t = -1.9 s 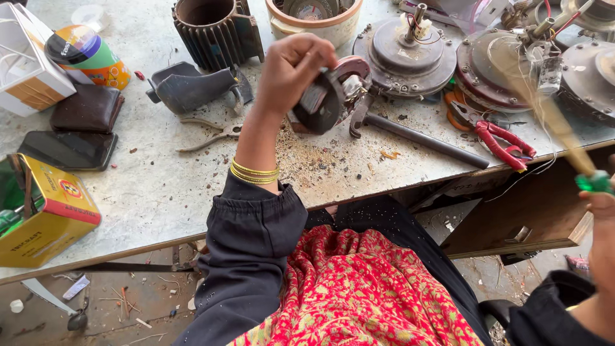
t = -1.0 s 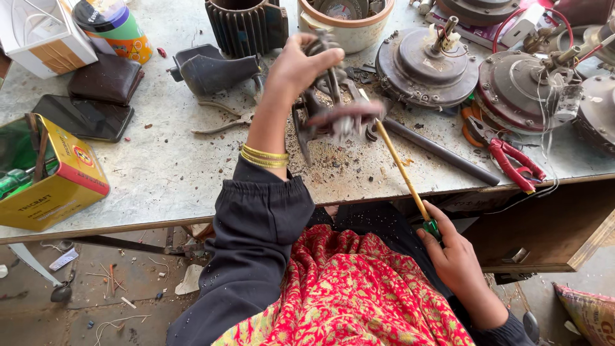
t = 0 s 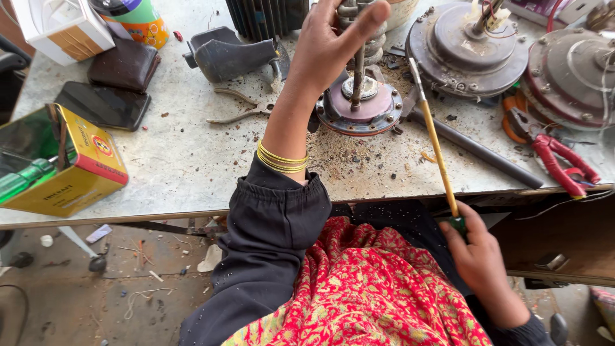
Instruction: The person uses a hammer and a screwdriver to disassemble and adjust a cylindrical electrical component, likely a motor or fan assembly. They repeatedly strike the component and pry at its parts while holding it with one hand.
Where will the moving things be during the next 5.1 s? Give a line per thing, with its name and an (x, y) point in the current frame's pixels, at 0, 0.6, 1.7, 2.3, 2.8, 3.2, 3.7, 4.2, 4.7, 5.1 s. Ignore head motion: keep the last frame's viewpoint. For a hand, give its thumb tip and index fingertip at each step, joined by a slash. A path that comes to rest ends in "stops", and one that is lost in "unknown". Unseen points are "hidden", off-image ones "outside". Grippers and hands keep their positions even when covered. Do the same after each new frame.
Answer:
maroon disc assembly with coil spring and black plate: (359, 86) (357, 92) (358, 93) (328, 54) (362, 73) (361, 64) (373, 70) stops
long yellow-shaft screwdriver with green handle: (442, 168) (424, 170) (481, 201) (485, 216) (465, 190) (459, 183) (465, 192) (472, 168) (468, 204) (477, 194)
left hand: (370, 24)/outside (340, 4)/(363, 37) (371, 58)/(371, 21) outside outside (345, 10)/(323, 0) (387, 31)/(393, 18) (391, 32)/(404, 25) (391, 46)/(395, 35) (390, 43)/(393, 37)
right hand: (444, 226)/(456, 203) (445, 230)/(455, 201) (514, 262)/(510, 224) (529, 279)/(524, 239) (492, 251)/(489, 211) (480, 236)/(477, 202) (496, 243)/(481, 208) (508, 218)/(481, 187) (506, 244)/(483, 221) (517, 240)/(486, 213)

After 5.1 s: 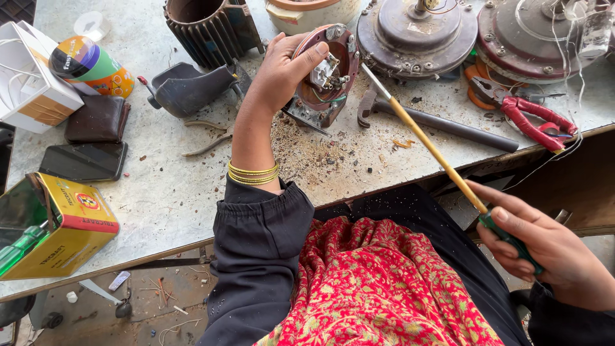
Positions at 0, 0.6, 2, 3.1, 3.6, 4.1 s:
long yellow-shaft screwdriver with green handle: (453, 173) (450, 161) (473, 150) (509, 122) (497, 115) (493, 94)
left hand: (324, 48)/(330, 40) (325, 52)/(331, 41) (327, 50)/(335, 25) (326, 51)/(331, 23) stops
right hand: (499, 212)/(467, 189) (496, 197)/(464, 177) (529, 172)/(480, 153) (559, 155)/(526, 138) (532, 173)/(524, 110) (585, 160)/(537, 99)

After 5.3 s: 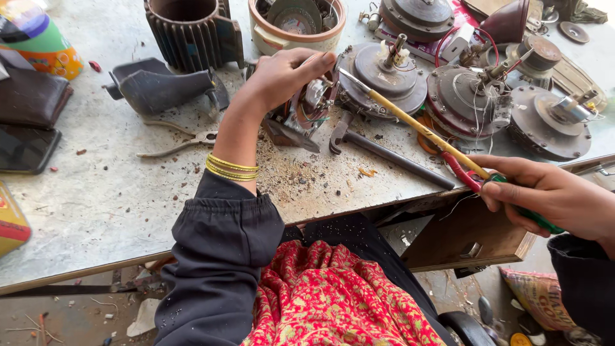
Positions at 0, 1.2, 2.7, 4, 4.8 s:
long yellow-shaft screwdriver with green handle: (450, 150) (435, 149) (372, 169) (420, 134) (420, 134)
left hand: (329, 62)/(323, 56) (321, 76)/(325, 55) (315, 74)/(319, 61) stops
right hand: (487, 187)/(469, 161) (463, 198)/(460, 151) (374, 218)/(382, 187) (349, 62)/(347, 55) (332, 70)/(335, 53)

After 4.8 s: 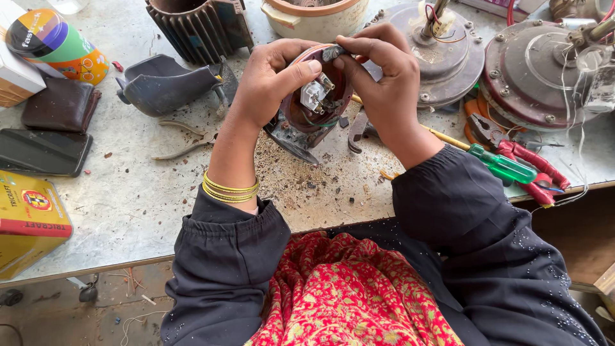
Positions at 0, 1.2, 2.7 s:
long yellow-shaft screwdriver with green handle: (452, 141) (461, 152) (470, 191)
left hand: (313, 68)/(327, 52) (322, 70)/(334, 45) (322, 71)/(335, 40)
right hand: (338, 62)/(339, 39) (438, 177)/(442, 156) (510, 256)/(509, 206)

